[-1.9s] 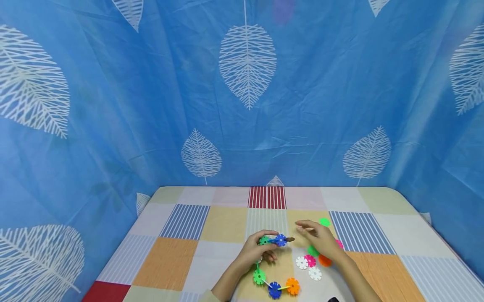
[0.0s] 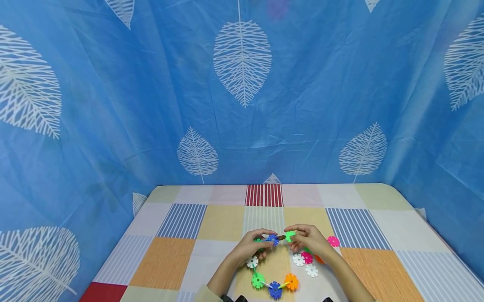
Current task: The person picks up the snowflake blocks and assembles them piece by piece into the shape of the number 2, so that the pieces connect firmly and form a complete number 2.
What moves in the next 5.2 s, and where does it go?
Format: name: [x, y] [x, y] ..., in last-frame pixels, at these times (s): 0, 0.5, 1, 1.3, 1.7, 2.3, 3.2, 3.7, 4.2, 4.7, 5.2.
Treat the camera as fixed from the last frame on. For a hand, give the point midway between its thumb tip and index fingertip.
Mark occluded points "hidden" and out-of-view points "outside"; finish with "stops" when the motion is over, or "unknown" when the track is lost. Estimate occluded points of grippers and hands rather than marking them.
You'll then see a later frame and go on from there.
multicolored snowflake block chain: [253, 262] [252, 263] [253, 264] [253, 264] [253, 265] [244, 258] [237, 271] [237, 273] [239, 273] [237, 274] [235, 278]
brown snowflake block: [281, 237] [280, 241] [280, 241] [280, 240] [279, 241] [277, 241] [267, 244] [267, 242] [268, 241] [268, 242] [265, 244]
light green snowflake block: [290, 236] [288, 240] [287, 239] [287, 239] [286, 240] [285, 242] [275, 244] [275, 242] [276, 241] [276, 242] [272, 245]
white snowflake block: [298, 259] [298, 259] [298, 259] [298, 259] [298, 259] [298, 259] [298, 258] [288, 240] [285, 239] [284, 240] [281, 246]
left hand: [277, 240] [277, 241] [277, 241] [277, 240] [278, 241] [267, 229] [278, 244] [278, 243] [278, 242] [277, 243] [276, 248]
right hand: [289, 235] [287, 238] [286, 238] [286, 238] [286, 238] [284, 239] [297, 258] [288, 244] [286, 241] [286, 243] [306, 259]

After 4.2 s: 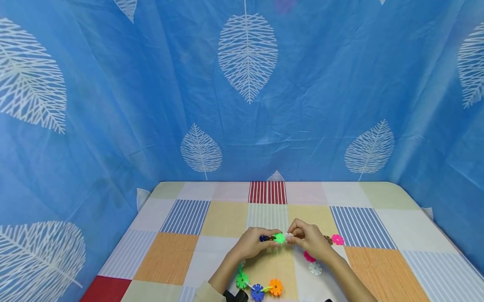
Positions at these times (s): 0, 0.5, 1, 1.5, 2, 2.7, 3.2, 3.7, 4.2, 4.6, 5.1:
multicolored snowflake block chain: [242, 270] [240, 271] [238, 274] [239, 274] [239, 273] [240, 255] [257, 212] [267, 208] [283, 215] stops
brown snowflake block: [271, 238] [271, 239] [268, 242] [269, 239] [270, 234] [271, 229] [285, 221] [283, 230] [276, 243] stops
light green snowflake block: [280, 238] [279, 240] [275, 243] [276, 240] [276, 240] [279, 229] [290, 225] [284, 237] [271, 248] [272, 249] [274, 251]
white snowflake block: [289, 237] [287, 237] [284, 244] [285, 236] [284, 239] [287, 230] [296, 230] [285, 243] [265, 253] [267, 255] [268, 257]
pink snowflake block: [309, 256] [309, 256] [309, 255] [295, 238] [291, 240] [293, 233] [301, 236] [286, 250] [260, 260] stops
brown snowflake block: [328, 240] [328, 240] [328, 240] [328, 240] [328, 240] [328, 240] [328, 240] [328, 240] [328, 240] [328, 240] [319, 236]
left hand: [282, 239] [281, 241] [279, 246] [280, 241] [280, 241] [268, 226] [252, 233] [250, 222] [253, 219] [259, 238] [265, 264]
right hand: [290, 238] [289, 241] [309, 257] [294, 238] [292, 238] [294, 232] [302, 234] [288, 250] [269, 267] [318, 242] [319, 238]

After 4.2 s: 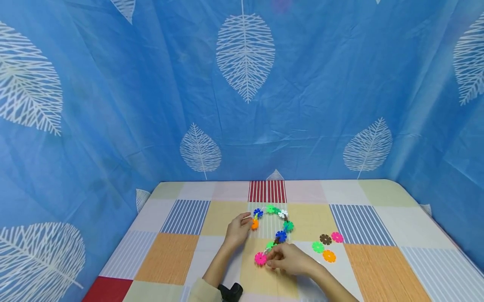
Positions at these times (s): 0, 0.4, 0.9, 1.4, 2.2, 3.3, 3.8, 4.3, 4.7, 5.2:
brown snowflake block: [276, 242] [277, 243] [277, 243] [278, 234] stops
light green snowflake block: [271, 247] [272, 248] [274, 250] [274, 238] [277, 238] stops
white snowflake block: [265, 253] [267, 254] [268, 256] [270, 244] [272, 244] [272, 244] [272, 244] [273, 244] [272, 245] hidden
pink snowflake block: [260, 259] [262, 261] [263, 261] [266, 251] stops
brown snowflake block: [325, 239] [325, 239] [318, 235] [274, 248] [274, 248] [277, 250] stops
light green snowflake block: [318, 247] [318, 247] [318, 247] [318, 247] [318, 247] [297, 245] [284, 248] [284, 251] stops
white snowflake block: [315, 267] [315, 267] [315, 267] [315, 267] [315, 267] [315, 267] [315, 266] [314, 266] [314, 265] [309, 254]
left hand: [253, 219] [259, 237] [265, 263] [268, 250] [270, 252] [271, 251] [271, 250] [271, 250] [270, 250] [271, 246]
right hand: [269, 266] [318, 240] [318, 237] [277, 250] [275, 253] [299, 243] [287, 247] [288, 246] [312, 261] [309, 254]

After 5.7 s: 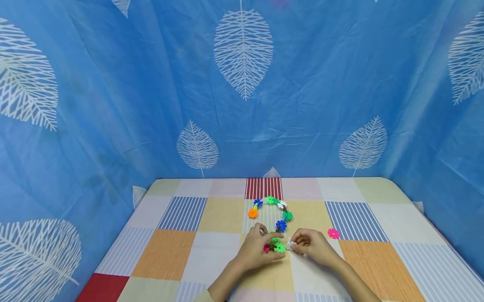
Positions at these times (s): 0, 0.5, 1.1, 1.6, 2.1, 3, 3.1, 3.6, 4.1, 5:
light green snowflake block: [280, 247] [278, 248] [276, 246] [275, 245] stops
white snowflake block: [291, 246] [286, 247] [285, 247] [284, 247] [284, 245] [282, 244] [282, 244] [278, 243] hidden hidden
orange snowflake block: [324, 254] [324, 254] [324, 254] [325, 253] [298, 242] [289, 245] [288, 244] stops
pink snowflake block: [334, 234] [334, 234] [334, 234] [334, 234] [334, 234] [334, 234] [334, 234] [335, 234] [336, 234] [295, 243]
right hand: [293, 247] [290, 249] [299, 245] [327, 255] [296, 242] [289, 245] [288, 245] [315, 230] [333, 238] [300, 248]

